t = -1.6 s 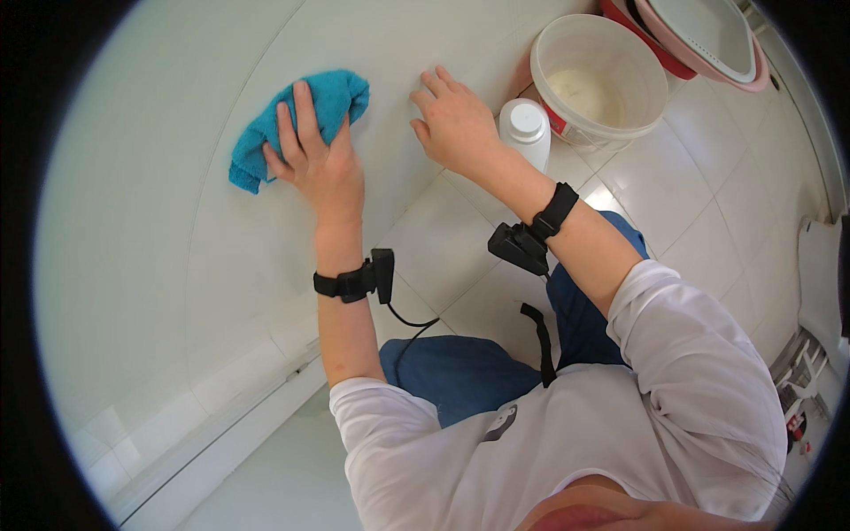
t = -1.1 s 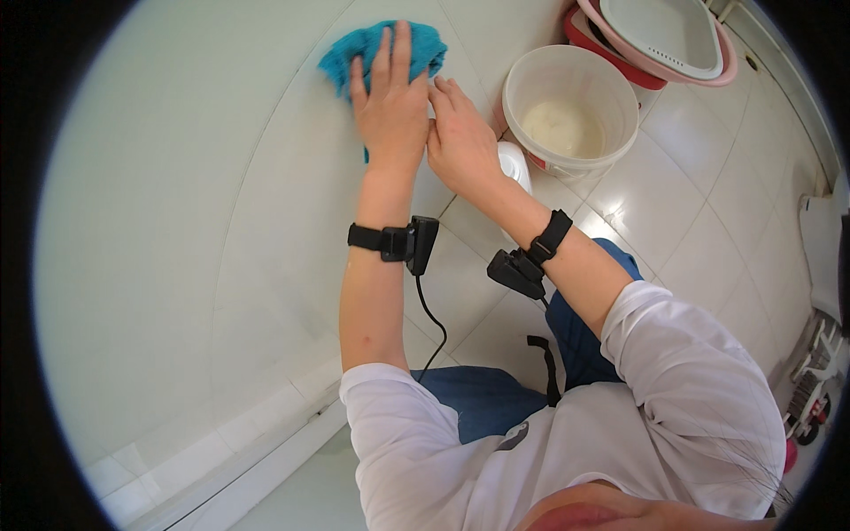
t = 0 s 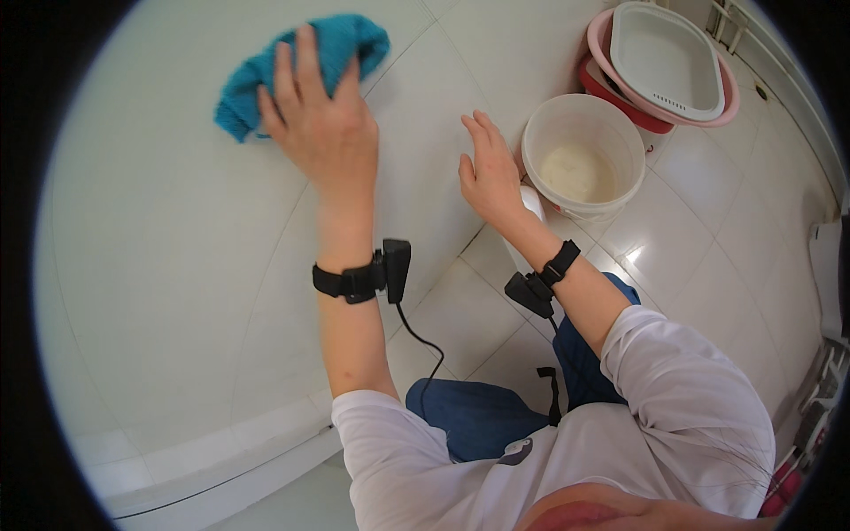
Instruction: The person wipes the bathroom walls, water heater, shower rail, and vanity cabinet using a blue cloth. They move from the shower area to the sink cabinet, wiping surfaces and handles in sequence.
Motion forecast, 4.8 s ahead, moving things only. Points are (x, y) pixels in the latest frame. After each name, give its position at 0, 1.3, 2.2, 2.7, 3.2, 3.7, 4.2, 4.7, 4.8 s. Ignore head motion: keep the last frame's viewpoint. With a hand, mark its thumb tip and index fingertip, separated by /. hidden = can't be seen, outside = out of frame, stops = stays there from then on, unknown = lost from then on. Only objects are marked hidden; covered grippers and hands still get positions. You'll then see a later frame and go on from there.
blue cleaning cloth: (303, 69) (378, 132) (328, 87) (383, 155) (367, 107) (351, 54) (368, 81) outside outside
left hand: (352, 83)/(360, 70) (392, 138)/(402, 124) (356, 106)/(366, 79) (407, 169)/(406, 149) (413, 209)/(399, 188) (374, 68)/(332, 58) (401, 94)/(372, 81) outside outside
right hand: (469, 157)/(467, 117) (498, 214)/(484, 179) (650, 257)/(647, 219) (596, 183)/(579, 150) (503, 181)/(490, 159) (516, 32)/(494, 28) outside outside outside

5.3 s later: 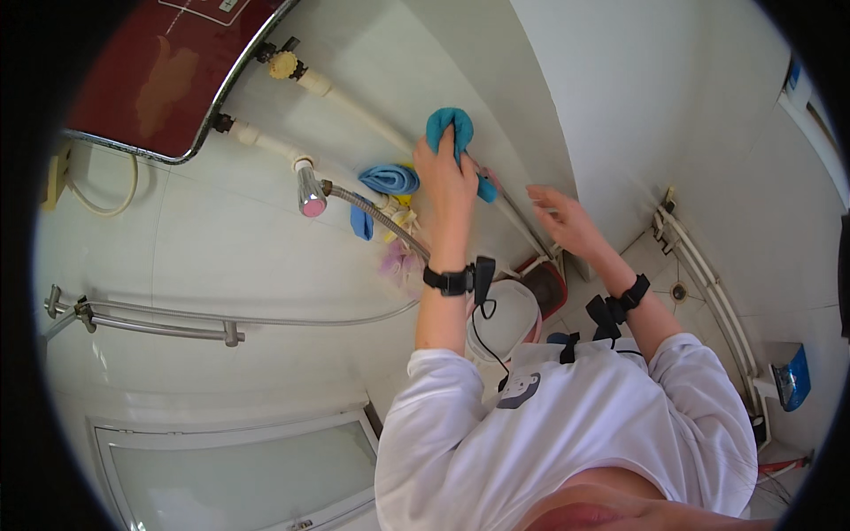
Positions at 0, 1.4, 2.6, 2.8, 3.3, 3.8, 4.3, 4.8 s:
blue cleaning cloth: (450, 133) (485, 261) outside outside outside outside outside outside
left hand: (462, 155)/(449, 129) (459, 266)/(477, 247) outside outside outside outside outside outside
right hand: (532, 209)/(529, 187) (510, 270)/(505, 247) outside outside outside outside outside outside

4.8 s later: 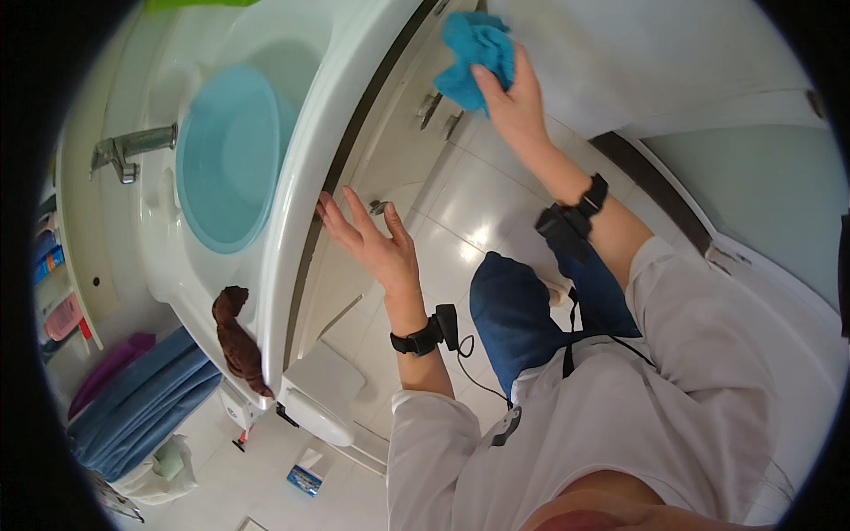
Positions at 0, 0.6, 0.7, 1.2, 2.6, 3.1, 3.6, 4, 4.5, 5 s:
blue cleaning cloth: (473, 56) (401, 64) (429, 29) (414, 45) (425, 67) (464, 68) (455, 82) (449, 64) (455, 73) (455, 82)
left hand: (392, 200)/(352, 182) (365, 168)/(326, 167) (367, 170)/(329, 166) (365, 176)/(327, 169) (373, 185)/(330, 173) (369, 183)/(329, 171) (363, 180)/(327, 171) (363, 169)/(327, 168) (442, 118)/(423, 92) (453, 118)/(429, 94)
right hand: (467, 73)/(481, 39) (392, 88)/(387, 60) (405, 42)/(418, 4) (403, 63)/(400, 34) (425, 82)/(408, 68) (460, 74)/(460, 50) (461, 90)/(441, 76) (455, 80)/(426, 78) (455, 89)/(444, 67) (459, 105)/(453, 71)

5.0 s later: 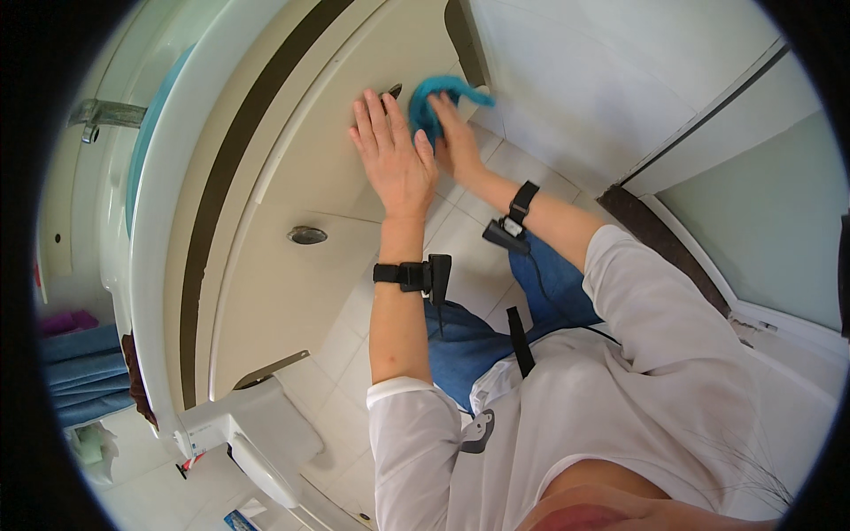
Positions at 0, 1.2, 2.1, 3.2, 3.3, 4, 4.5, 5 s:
blue cleaning cloth: (436, 101) (422, 248) (433, 159) (349, 193) (346, 191) (323, 128) (289, 201) (380, 207)
left hand: (419, 130)/(388, 94) (409, 149)/(377, 111) (414, 223)/(396, 213) (376, 222)/(330, 217) (367, 221)/(325, 213) (353, 136)/(310, 125) (295, 211)/(273, 191) (390, 213)/(384, 194)
right hand: (440, 131)/(433, 88) (418, 227)/(403, 208) (428, 183)/(414, 168) (364, 209)/(340, 194) (360, 204)/(336, 189) (366, 140)/(358, 132) (370, 142)/(363, 142) (377, 132)/(366, 133)

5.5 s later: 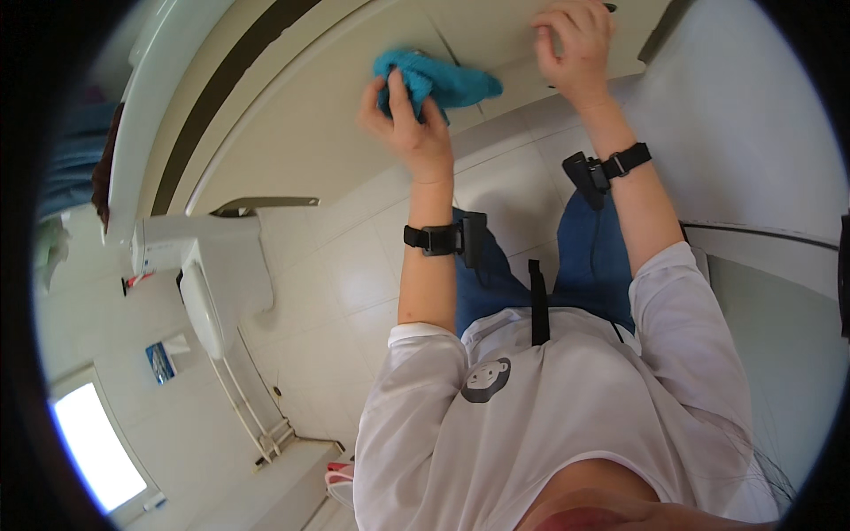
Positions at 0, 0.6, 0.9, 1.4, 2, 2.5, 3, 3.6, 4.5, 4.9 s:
blue cleaning cloth: (425, 82) (470, 52) outside (476, 5) (458, 6) (351, 49) (230, 171) (358, 102) (382, 152) (412, 99)
left hand: (420, 102)/(401, 74) (454, 79)/(454, 35) (474, 16)/outside (452, 24)/outside (431, 26)/outside (354, 61)/(311, 23) (222, 171)/(181, 182) (358, 109)/(352, 80) (377, 149)/(346, 166) (428, 107)/(411, 80)
right hand: (538, 28)/(535, 22) (537, 35)/(533, 29) (537, 35)/(532, 27) (535, 33)/(532, 27) (538, 35)/(533, 29) (542, 30)/(537, 26) (540, 27)/(535, 24) (436, 55)/(426, 51) (445, 46)/(431, 47) (450, 86)/(434, 58)

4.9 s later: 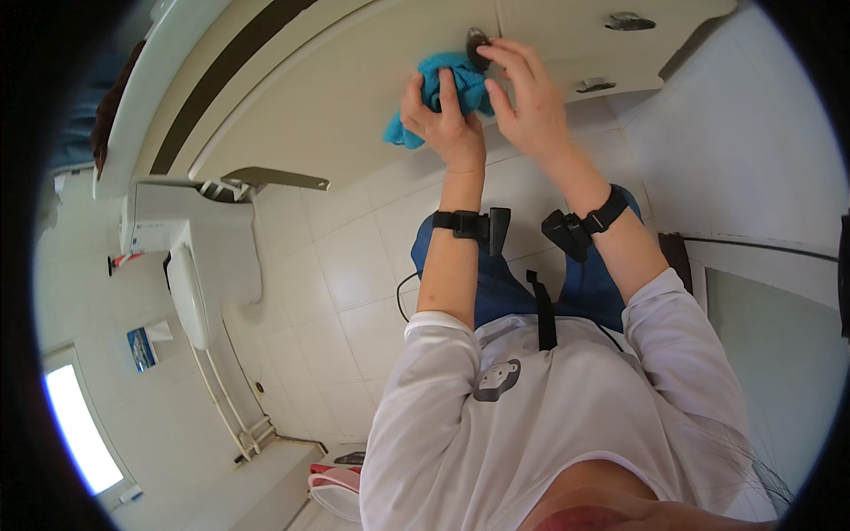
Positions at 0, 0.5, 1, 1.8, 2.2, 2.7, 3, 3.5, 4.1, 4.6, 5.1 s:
blue cleaning cloth: (444, 90) (501, 113) (503, 70) (542, 100) (608, 96) (523, 111) (477, 119) (394, 87) (390, 25) (349, 44) (221, 122)
left hand: (457, 100)/(447, 70) (505, 124)/(499, 102) (503, 104)/(490, 68) (515, 128)/(505, 83) (513, 133)/(499, 83) (488, 135)/(495, 86) (472, 139)/(461, 98) (404, 122)/(340, 95) (426, 35)/outside (455, 43)/(357, 5) (245, 92)/(179, 110)
right hand: (490, 80)/(481, 50) (506, 124)/(508, 83) (500, 74)/(516, 65) (527, 97)/(546, 91) (597, 93)/(612, 90) (516, 115)/(529, 109) (472, 124)/(478, 121) (415, 115)/(402, 67) (476, 29)/outside (450, 33)/outside (445, 39)/outside

